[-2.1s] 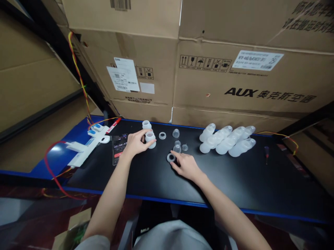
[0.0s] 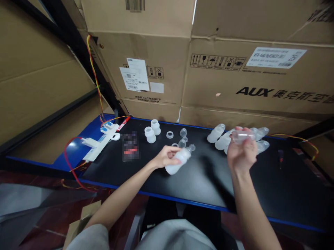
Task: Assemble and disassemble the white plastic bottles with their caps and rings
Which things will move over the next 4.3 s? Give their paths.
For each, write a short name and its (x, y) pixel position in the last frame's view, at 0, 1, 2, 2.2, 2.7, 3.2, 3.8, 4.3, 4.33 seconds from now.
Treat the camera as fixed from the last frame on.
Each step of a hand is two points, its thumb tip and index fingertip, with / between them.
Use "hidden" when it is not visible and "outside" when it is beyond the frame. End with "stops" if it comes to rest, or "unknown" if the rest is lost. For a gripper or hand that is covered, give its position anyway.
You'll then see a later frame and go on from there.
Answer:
white plastic bottle: (177, 161) (182, 162) (174, 147) (159, 137) (179, 157) (182, 161) (174, 154) (163, 137) (163, 137)
translucent screw ring: (186, 153) hidden (177, 145) (161, 134) (184, 156) (189, 162) (209, 152) (186, 157) (186, 156)
clear dome cap: (242, 138) (195, 148) stops
clear silicone nipple: hidden hidden (197, 163) (184, 155) hidden hidden hidden hidden hidden
left hand: (182, 163)/(185, 153) (188, 164)/(187, 156) (179, 148)/(176, 142) (167, 137)/(162, 133) (183, 158)/(181, 153) (186, 167)/(185, 158) (179, 155)/(180, 152) (170, 138)/(165, 135) (171, 137)/(166, 133)
right hand: (236, 140)/(234, 131) (189, 158)/(196, 167) (193, 156)/(199, 167) (184, 158)/(188, 158) (186, 157)/(186, 151) (186, 165)/(187, 155) (207, 155)/(205, 146) (187, 163)/(186, 150) (188, 163)/(187, 149)

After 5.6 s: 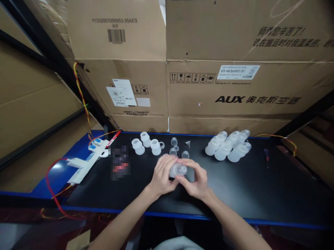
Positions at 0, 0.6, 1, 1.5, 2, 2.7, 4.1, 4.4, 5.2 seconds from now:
white plastic bottle: (175, 171) (163, 191) (182, 199) (180, 197) (167, 184) (169, 182) (147, 159) stops
white plastic bottle: hidden hidden hidden hidden hidden (212, 147) (166, 204) (167, 194) (174, 201)
translucent screw ring: hidden (167, 187) (175, 191) (187, 198) (169, 181) (196, 182) (193, 180) stops
translucent screw ring: hidden hidden hidden hidden hidden hidden (168, 199) (171, 190) (179, 198)
clear dome cap: (182, 170) (197, 172) stops
clear silicone nipple: hidden (169, 180) (184, 183) (208, 187) (188, 168) (182, 173) stops
clear silicone nipple: hidden hidden hidden hidden hidden hidden (170, 194) (175, 185) (215, 181)
left hand: (182, 176)/(176, 160) (166, 189)/(168, 181) (190, 201)/(185, 192) (185, 201)/(182, 196) (173, 186)/(170, 184) (173, 191)/(167, 181) (177, 208)/(176, 204) (173, 197)/(174, 187) (182, 205)/(179, 199)
right hand: (180, 174)/(184, 163) (194, 168)/(195, 161) (185, 190)/(194, 199) (216, 177)/(216, 191) (188, 174)/(188, 165) (199, 182)/(193, 173) unknown

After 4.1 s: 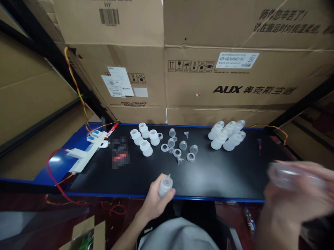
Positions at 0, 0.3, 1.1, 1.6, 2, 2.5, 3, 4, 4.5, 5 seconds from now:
white plastic bottle: (165, 186) (166, 178) (173, 182) (178, 170) (170, 184) (153, 166) (158, 150) (160, 143) stops
white plastic bottle: hidden hidden hidden hidden hidden hidden hidden (206, 135) (198, 159) (172, 169)
white plastic bottle: hidden hidden hidden hidden hidden hidden hidden (213, 144) (200, 159) (183, 178)
translucent screw ring: (168, 182) (170, 175) (177, 181) (191, 173) (200, 168) (209, 162) (204, 158) (194, 151) stops
clear dome cap: hidden (202, 155) (205, 153) (205, 153) (205, 153) (205, 153) (190, 145) hidden hidden hidden
clear silicone nipple: (169, 178) (173, 171) (210, 165) (196, 159) (196, 159) (196, 159) hidden hidden hidden hidden
clear dome cap: hidden hidden hidden hidden hidden hidden hidden hidden (212, 152) (244, 119)
left hand: (176, 189)/(174, 187) (171, 181)/(173, 173) (180, 187)/(178, 182) (181, 172)/(177, 164) (175, 202)/(172, 183) (158, 167)/(155, 158) (161, 154)/(157, 148) (195, 160)/(184, 140) (205, 171)/(198, 153) (187, 186)/(178, 167)

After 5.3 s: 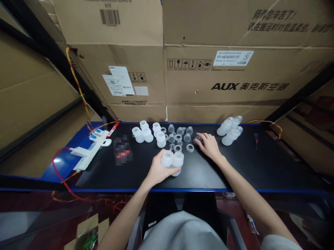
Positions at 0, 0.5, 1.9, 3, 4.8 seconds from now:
white plastic bottle: (167, 160) (178, 169) (174, 165) (171, 157) (167, 143)
white plastic bottle: (177, 163) hidden hidden (175, 172) (177, 161)
clear dome cap: (198, 139) (204, 144) stops
left hand: (179, 169)/(170, 159) (185, 175)/(179, 168) (180, 174)/(175, 164) (174, 184)/(169, 168) (162, 136)/(166, 141)
right hand: (197, 139)/(197, 134) (178, 162)/(186, 169) (165, 172)/(178, 164) (176, 142)/(174, 152) (174, 135)/(176, 121)

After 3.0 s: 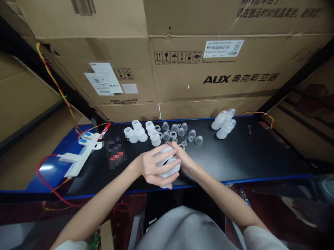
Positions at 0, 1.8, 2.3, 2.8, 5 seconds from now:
white plastic bottle: (165, 156) (160, 142) (170, 174) (164, 167) (151, 144)
white plastic bottle: (170, 171) (172, 160) (154, 210) (166, 194) (158, 151)
translucent screw ring: hidden (172, 126) (180, 202) (181, 139) (186, 146)
left hand: (170, 183)/(165, 167) (154, 135)/(160, 140) (177, 158)/(176, 176) (158, 155)/(165, 161) (187, 210)/(184, 189)
right hand: (170, 140)/(169, 150) (165, 133)/(168, 118) (176, 188)/(169, 171) (180, 146)/(178, 134) (204, 150)/(208, 149)

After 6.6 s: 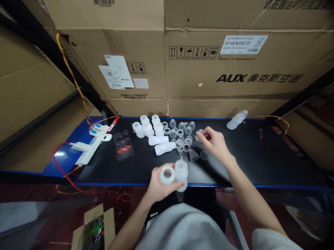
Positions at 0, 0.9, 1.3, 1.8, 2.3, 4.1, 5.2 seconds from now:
white plastic bottle: (167, 176) (178, 164) (170, 161) (172, 187) (163, 174) (177, 200) (137, 149)
white plastic bottle: (181, 176) (188, 156) (180, 152) (185, 197) (179, 184) (181, 222) (147, 140)
translucent screw ring: (167, 174) (179, 162) (172, 160) (172, 186) (163, 171) (188, 171) hidden
left hand: (184, 184)/(179, 170) (188, 165)/(183, 152) (180, 162)/(175, 151) (183, 209)/(179, 189) (179, 199)/(179, 177) (179, 237)/(184, 206) (152, 145)/(142, 138)
right hand: (197, 134)/(204, 140) (202, 145)/(198, 158) (201, 133)/(205, 141) (184, 208)/(187, 188) (188, 183)/(187, 154) (177, 196)/(184, 177) (199, 132)/(198, 122)

